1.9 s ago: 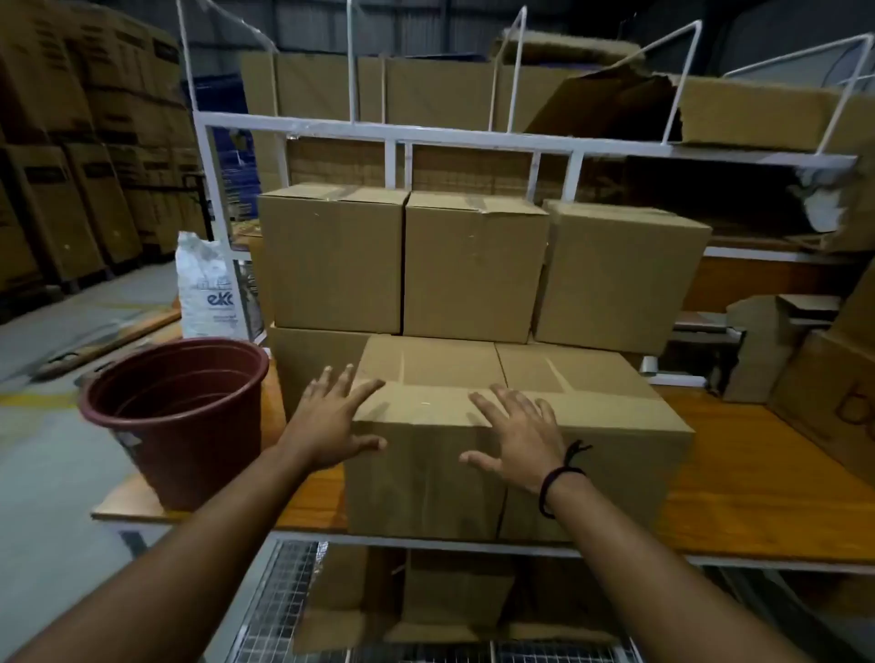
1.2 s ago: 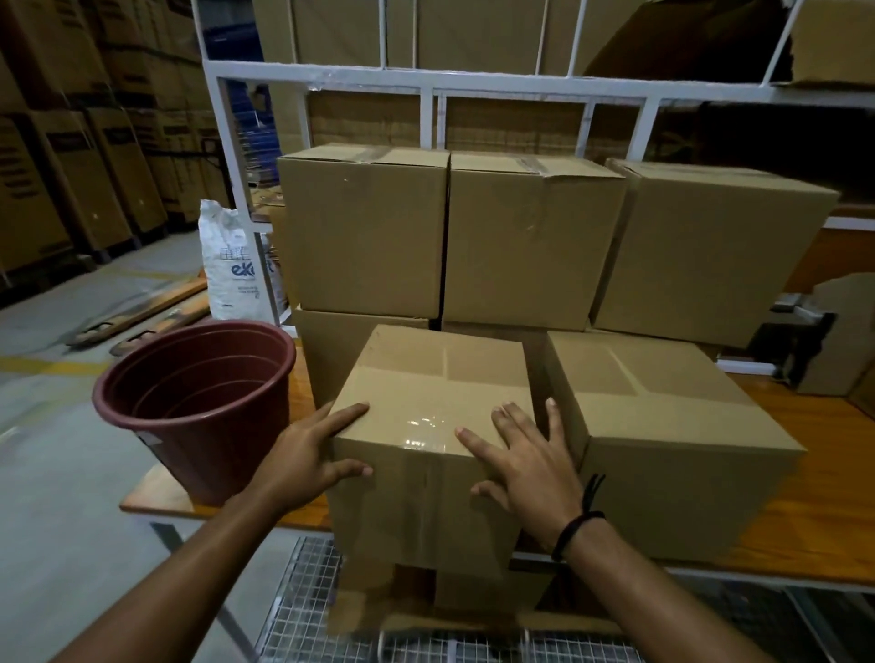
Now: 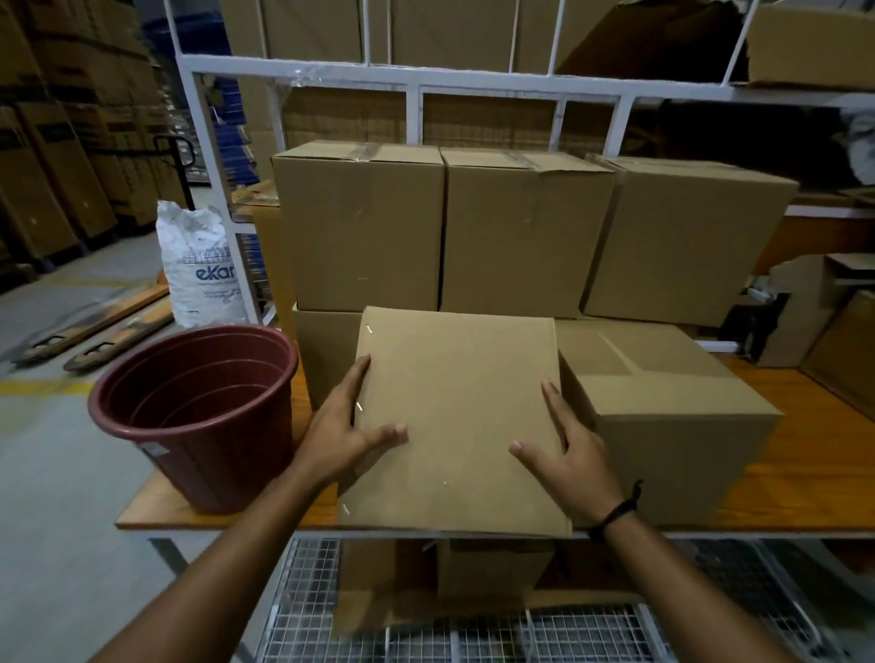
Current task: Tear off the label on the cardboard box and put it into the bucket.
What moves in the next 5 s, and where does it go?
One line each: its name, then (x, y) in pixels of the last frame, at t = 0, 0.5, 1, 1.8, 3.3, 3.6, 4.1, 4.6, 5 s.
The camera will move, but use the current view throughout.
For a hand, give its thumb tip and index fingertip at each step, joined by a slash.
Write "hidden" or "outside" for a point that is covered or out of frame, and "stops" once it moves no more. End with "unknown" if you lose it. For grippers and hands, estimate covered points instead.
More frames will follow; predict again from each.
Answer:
small plain cardboard box: (455, 420) (459, 454) (443, 434) (427, 431) (434, 451) (433, 450) (436, 417) (449, 451) (441, 441)
left hand: (408, 427)/(367, 351) (412, 365)/(380, 328) (399, 443)/(365, 393) (374, 464)/(331, 399) (403, 463)/(389, 421) (366, 379)/(360, 358) (384, 419)/(360, 363) (393, 366)/(361, 334) (387, 443)/(353, 382)
right hand: (514, 445)/(548, 379) (523, 372)/(537, 336) (503, 443)/(523, 389) (466, 466)/(469, 403) (508, 476)/(524, 420) (520, 404)/(513, 388) (487, 410)/(509, 358) (511, 430)/(559, 349) (512, 434)/(517, 381)

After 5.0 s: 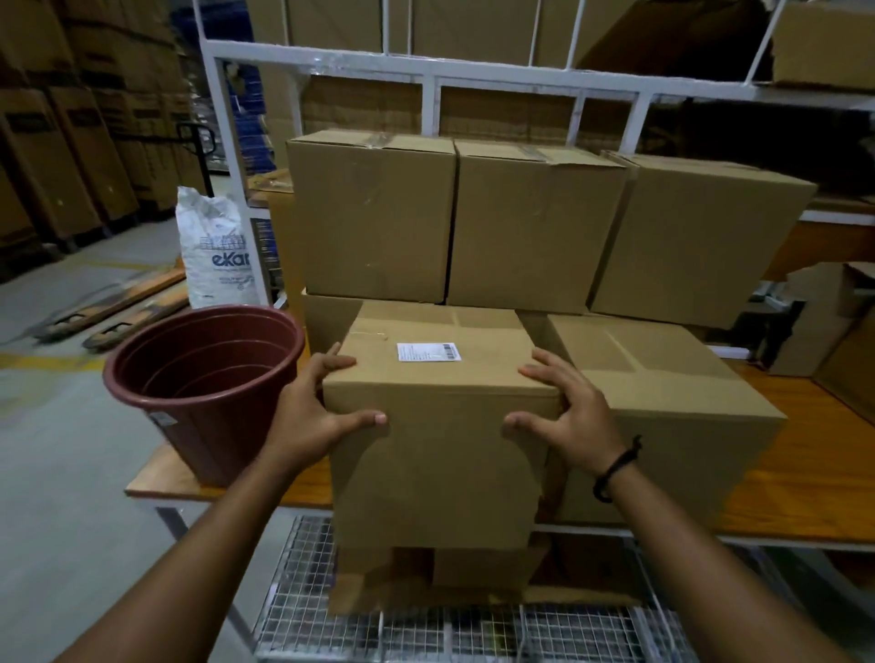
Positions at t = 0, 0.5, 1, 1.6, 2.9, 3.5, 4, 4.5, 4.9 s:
small plain cardboard box: (439, 424) (431, 432) (433, 432) (430, 430) (422, 431) stops
left hand: (386, 422)/(356, 362) (376, 443)/(358, 402) (373, 401)/(379, 377) (372, 399)/(379, 378) (365, 402)/(363, 385) (365, 402)/(362, 385) (361, 402)/(362, 388) (362, 407)/(361, 390) (359, 416)/(357, 396)
right hand: (509, 420)/(518, 370) (500, 433)/(506, 412) (449, 398)/(443, 368) (453, 406)/(448, 377) (414, 392)/(392, 372) (412, 397)/(392, 374) (419, 383)/(399, 368) (452, 392)/(450, 386) (437, 400)/(447, 392)

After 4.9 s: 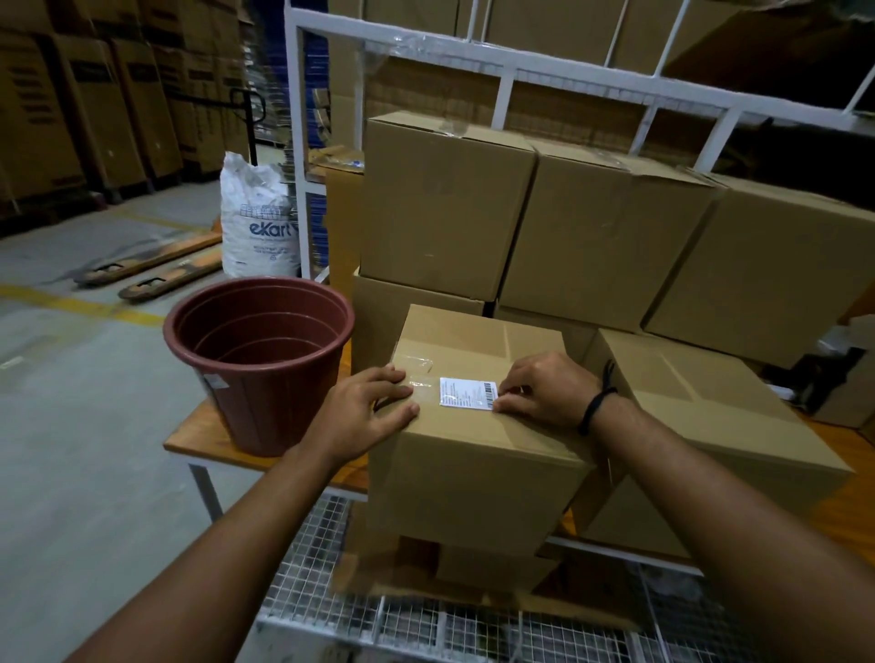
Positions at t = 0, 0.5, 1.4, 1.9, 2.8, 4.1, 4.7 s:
right hand: (491, 402)/(499, 394) (497, 399)/(501, 395) (444, 388)/(470, 384) (458, 368)/(471, 381) (495, 403)/(493, 375) (488, 404)/(491, 379) (491, 405)/(492, 384)

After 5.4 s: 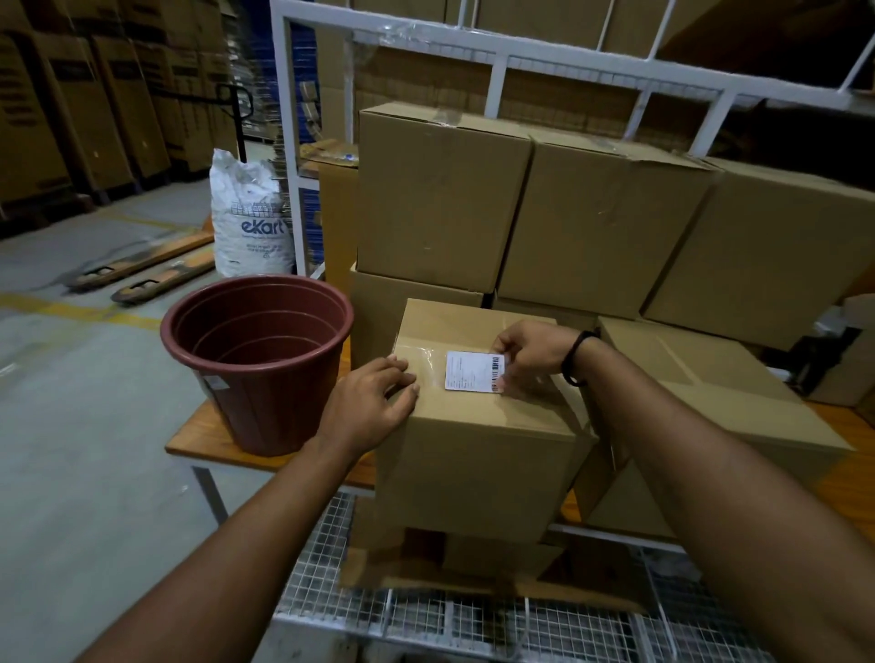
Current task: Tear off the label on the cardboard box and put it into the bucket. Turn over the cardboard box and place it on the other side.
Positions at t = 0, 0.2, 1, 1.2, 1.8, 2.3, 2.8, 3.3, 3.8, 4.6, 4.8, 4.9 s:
small plain cardboard box: (479, 424) (480, 425) (475, 416) (475, 416) (475, 416) (475, 416) (475, 416) (475, 416) (475, 416) (476, 421) (470, 412) (456, 403)
white barcode label: (474, 372) (477, 370) (469, 323) (460, 327) (378, 296) (270, 321) hidden hidden hidden hidden hidden hidden
left hand: (413, 386)/(411, 377) (416, 387)/(411, 376) (434, 355)/(453, 309) (452, 341)/(463, 328) (371, 297)/(368, 290) (236, 344)/(235, 353) (243, 339)/(240, 352) (403, 349)/(409, 333) (440, 375)/(425, 333) (428, 435)/(405, 371) (442, 414)/(419, 358) (458, 401)/(440, 337)
right hand: (497, 384)/(494, 369) (502, 367)/(502, 363) (491, 335)/(493, 337) (480, 331)/(482, 335) (387, 305)/(383, 299) (269, 315)/(286, 307) (304, 315)/(294, 319) (457, 313)/(456, 302) (473, 401)/(465, 370) (498, 448)/(488, 377) (506, 445)/(493, 376) (506, 449)/(497, 363)

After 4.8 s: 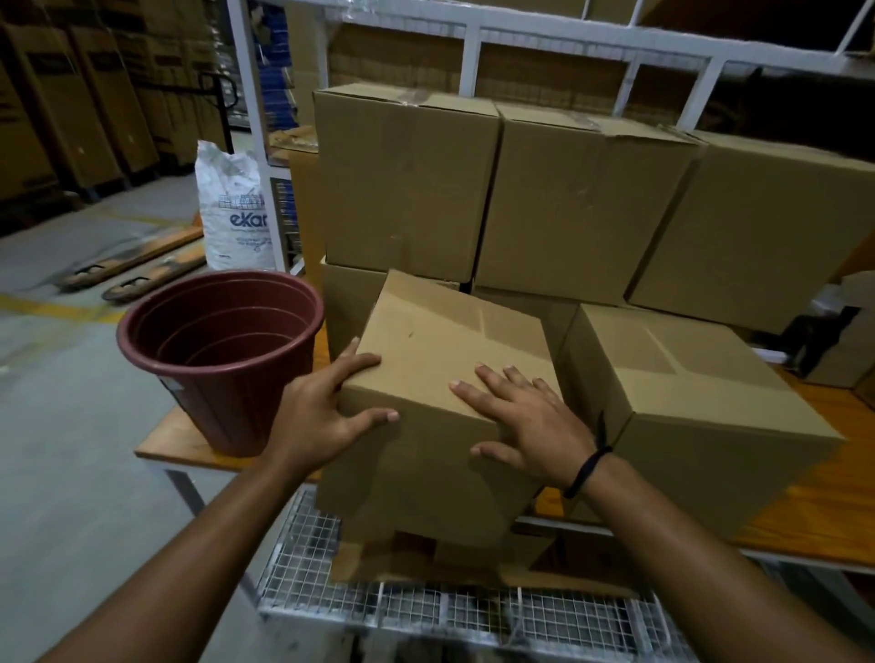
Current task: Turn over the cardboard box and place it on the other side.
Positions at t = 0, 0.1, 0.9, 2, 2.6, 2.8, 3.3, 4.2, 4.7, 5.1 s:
small plain cardboard box: (437, 410) (422, 401) (457, 403) (456, 509) outside outside outside outside (874, 394) outside
left hand: (398, 416)/(379, 355) (413, 402)/(396, 333) (389, 446)/(381, 361) (404, 479)/(379, 391) outside/(672, 646) outside outside outside outside outside
right hand: (473, 445)/(456, 372) (472, 450)/(460, 359) (526, 448)/(547, 352) (527, 486)/(551, 426) outside outside outside outside outside outside

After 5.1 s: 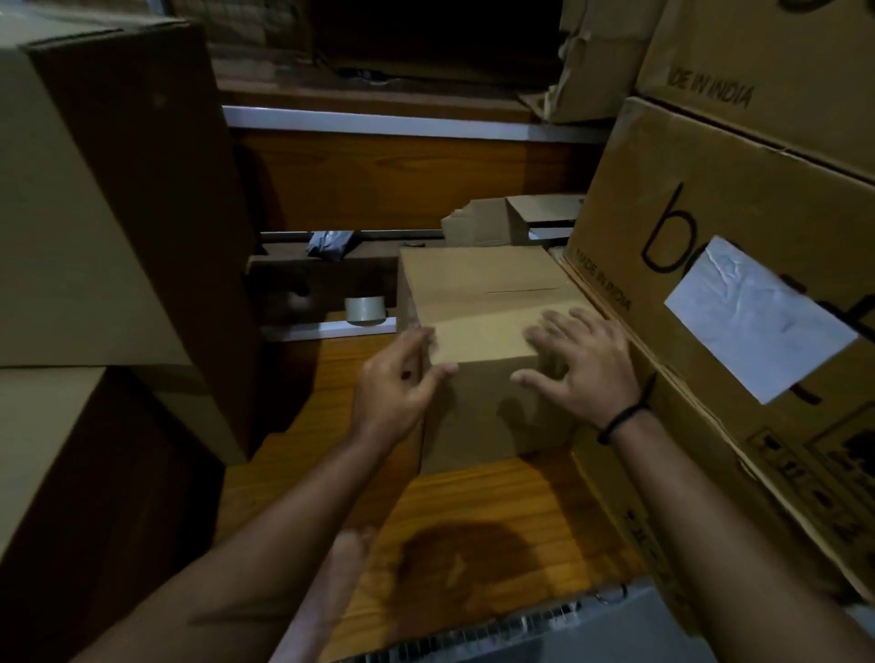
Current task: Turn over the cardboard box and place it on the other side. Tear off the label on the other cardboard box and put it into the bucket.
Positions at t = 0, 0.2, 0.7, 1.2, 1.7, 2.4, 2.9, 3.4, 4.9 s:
small plain cardboard box: (75, 499) (75, 499) (75, 499) (75, 499) (35, 538) outside outside outside outside
left hand: (451, 356)/(430, 325) (448, 363)/(435, 321) (333, 494)/(295, 400) outside outside outside outside outside outside
right hand: (517, 370)/(527, 331) (522, 358)/(527, 318) (330, 462)/(366, 383) outside outside outside outside outside outside

